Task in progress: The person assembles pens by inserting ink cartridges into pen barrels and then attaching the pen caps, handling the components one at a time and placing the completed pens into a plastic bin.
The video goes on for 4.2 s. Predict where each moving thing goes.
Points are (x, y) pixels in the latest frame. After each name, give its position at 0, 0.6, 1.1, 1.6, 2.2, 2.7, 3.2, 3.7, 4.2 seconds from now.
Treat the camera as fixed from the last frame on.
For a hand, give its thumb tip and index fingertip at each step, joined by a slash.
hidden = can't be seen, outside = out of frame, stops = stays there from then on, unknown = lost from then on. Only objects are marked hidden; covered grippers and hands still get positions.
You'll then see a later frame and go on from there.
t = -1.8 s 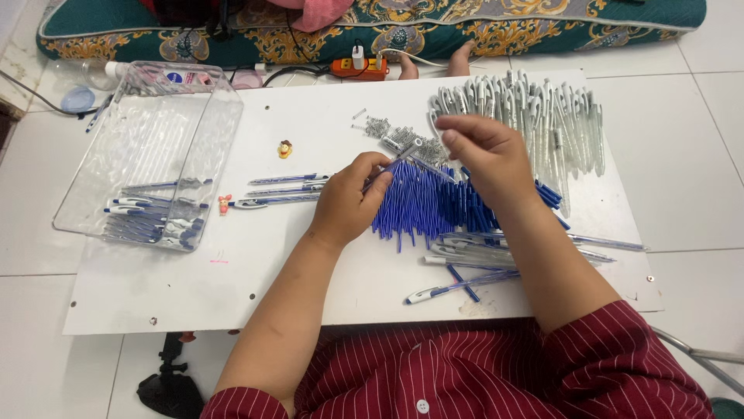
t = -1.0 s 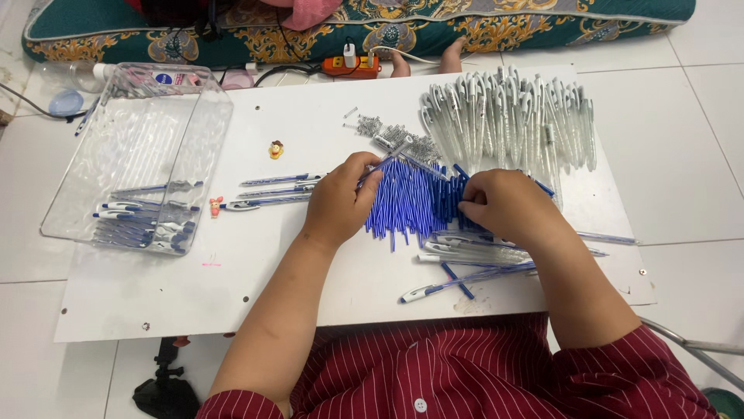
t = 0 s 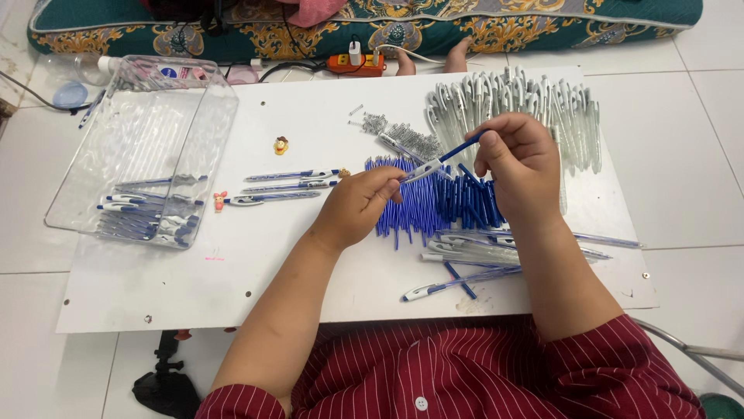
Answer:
clear pen with white grip: (400, 183) (407, 187) (407, 188) (402, 175) (408, 190) (408, 191) (116, 154) (114, 176) (114, 176)
dark blue pen plunger: (462, 147) (458, 151) (449, 157) (432, 147) (441, 161) (441, 161) (152, 123) hidden hidden
left hand: (392, 178)/(407, 181) (399, 184)/(417, 196) (398, 187)/(413, 202) (392, 179)/(408, 196) (399, 189)/(414, 207) (402, 191)/(415, 207) (107, 166)/(102, 153) (311, 163)/(309, 145) (376, 166)/(375, 152)
right hand: (486, 131)/(486, 126) (470, 140)/(470, 135) (461, 149)/(460, 145) (444, 152)/(442, 166) (451, 153)/(446, 151) (449, 155)/(445, 152) (559, 134)/(557, 131) (475, 168)/(474, 162) (465, 159)/(476, 157)

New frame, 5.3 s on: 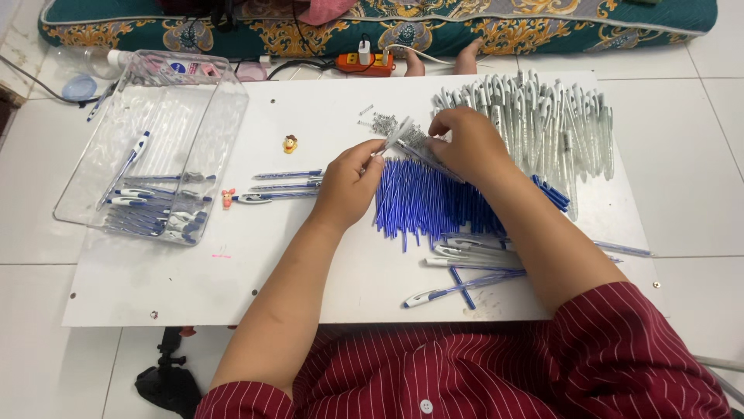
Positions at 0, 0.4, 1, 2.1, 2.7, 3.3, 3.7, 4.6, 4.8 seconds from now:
clear pen with white grip: (379, 152) (388, 164) (396, 170) (406, 174) (405, 179) (406, 175) (406, 172) (408, 178) (408, 183)
dark blue pen plunger: hidden hidden hidden (472, 135) (469, 148) (449, 155) stops
left hand: (378, 156)/(385, 141) (390, 162)/(399, 152) (397, 168)/(406, 156) (401, 177)/(416, 173) (399, 178)/(416, 174) (403, 174)/(417, 170) (400, 173)/(414, 171) (396, 178)/(414, 176) (407, 187)/(421, 171)
right hand: (432, 142)/(431, 132) (458, 132)/(459, 128) (445, 148)/(444, 144) (475, 137)/(472, 128) (472, 152)/(467, 142) (452, 144)/(439, 148) (448, 141)/(441, 150) (464, 141)/(459, 151) (457, 145)/(454, 146)

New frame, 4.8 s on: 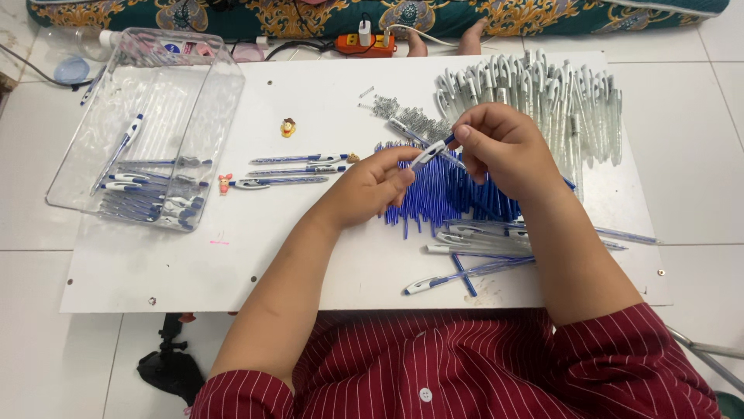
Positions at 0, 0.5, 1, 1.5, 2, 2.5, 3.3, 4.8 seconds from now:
clear pen with white grip: (409, 169) (402, 174) (402, 184) (406, 184) (385, 187) (363, 173) (371, 177) (376, 170)
dark blue pen plunger: (449, 140) (443, 142) (437, 149) (435, 154) (456, 144) hidden hidden hidden
left hand: (408, 173)/(422, 157) (406, 179)/(423, 155) (406, 158)/(425, 162) (409, 168)/(427, 177) (392, 167)/(409, 177) (376, 140)/(384, 145) (385, 144)/(392, 142) (394, 156)/(402, 148)
right hand: (460, 129)/(457, 130) (451, 125)/(450, 132) (449, 132)/(445, 135) (441, 134)/(441, 148) (472, 125)/(462, 139) (449, 166)/(430, 144) (428, 149)/(426, 143) (473, 153)/(463, 139)

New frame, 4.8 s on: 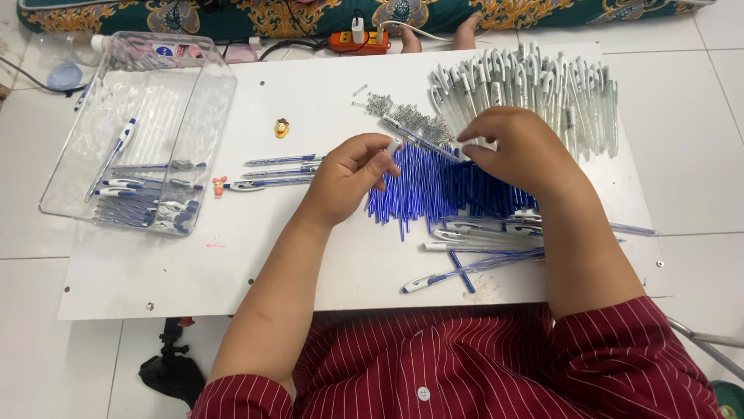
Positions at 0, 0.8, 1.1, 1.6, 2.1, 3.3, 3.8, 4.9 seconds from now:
clear pen with white grip: (372, 169) (377, 178) (381, 182) (389, 186) (393, 181) (415, 178) (414, 176) (419, 180)
dark blue pen plunger: hidden (438, 156) (439, 157) (429, 165) (438, 160) (455, 135) (448, 143) (453, 145)
left hand: (390, 154)/(397, 146) (390, 169)/(413, 157) (391, 175)/(416, 160) (398, 184)/(414, 170) (395, 186)/(411, 172) (417, 186)/(431, 173) (418, 187)/(429, 173) (423, 186)/(435, 182)
right hand: (469, 149)/(459, 136) (434, 157)/(429, 154) (435, 155)/(429, 153) (430, 160)/(424, 154) (437, 155)/(430, 149) (466, 115)/(457, 120) (448, 129)/(446, 143) (456, 133)/(438, 140)

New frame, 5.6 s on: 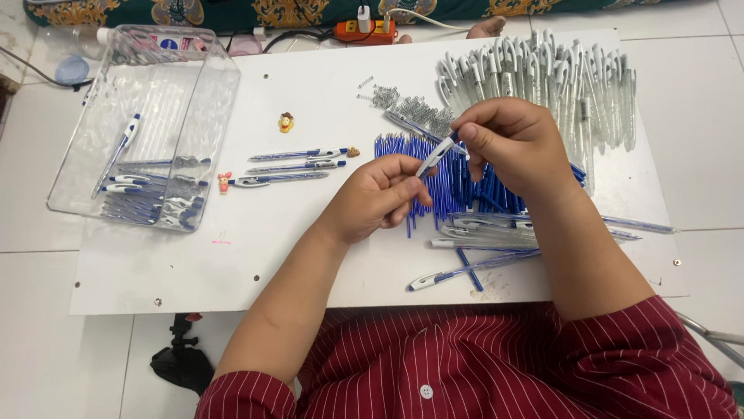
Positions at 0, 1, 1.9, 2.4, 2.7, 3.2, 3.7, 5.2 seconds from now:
clear pen with white grip: (417, 176) hidden (197, 106) stops
clear pen with white grip: (422, 132) (422, 132) (401, 128) (394, 125) (383, 128) (415, 161) (420, 164) (422, 170)
dark blue pen plunger: hidden hidden hidden hidden hidden (487, 130) (486, 130) (467, 146)
left hand: (421, 183)/(433, 173) (151, 152)/(134, 139) (415, 132)/(424, 122) (389, 136)/(405, 119) (381, 135)/(398, 125) (411, 164)/(432, 152) (415, 171)/(437, 160) (418, 175)/(435, 163)
right hand: (462, 128)/(458, 126) (538, 129)/(536, 124) (424, 174)/(420, 165) (489, 166)/(492, 159) (485, 155)/(486, 150) (516, 101)/(517, 103) (516, 99)/(517, 103) (468, 120)/(465, 158)

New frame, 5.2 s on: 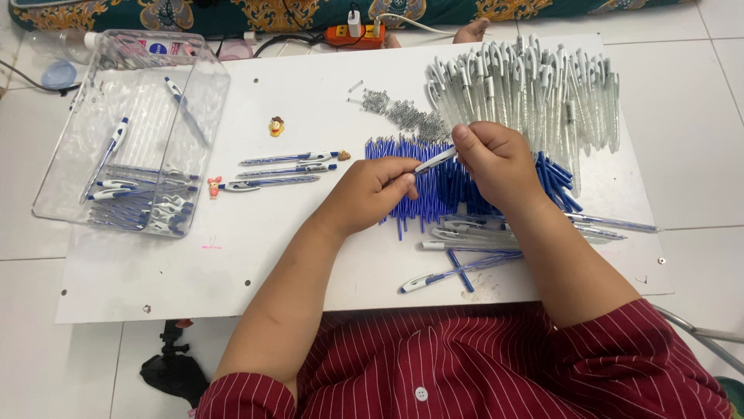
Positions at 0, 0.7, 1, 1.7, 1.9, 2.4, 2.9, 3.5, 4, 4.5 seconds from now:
clear pen with white grip: (414, 172) (415, 175) (415, 176) (419, 179) (422, 179) (320, 117) (137, 157) (137, 157) hidden hidden
dark blue pen plunger: (457, 148) (458, 152) (458, 152) (458, 156) (460, 156) (350, 84) hidden hidden hidden hidden
bunch of three blue and white pens: (284, 172) (284, 172) (284, 172) (284, 172) (284, 172) (284, 172) (284, 172) (292, 165) (157, 104) (145, 122)
left hand: (409, 177)/(426, 165) (412, 182)/(428, 172) (412, 180)/(429, 174) (416, 187)/(432, 175) (417, 188)/(431, 174) (315, 139)/(320, 115) (110, 158)/(99, 140) (285, 176)/(298, 152) (133, 140)/(147, 108) (154, 157)/(143, 125)
right hand: (457, 123)/(456, 160) (455, 123)/(464, 171) (455, 125)/(463, 171) (454, 121)/(463, 173) (460, 121)/(467, 179) (514, 101)/(503, 139) (498, 104)/(525, 138) (499, 123)/(500, 136) (578, 105)/(581, 127) (505, 227)/(503, 213)

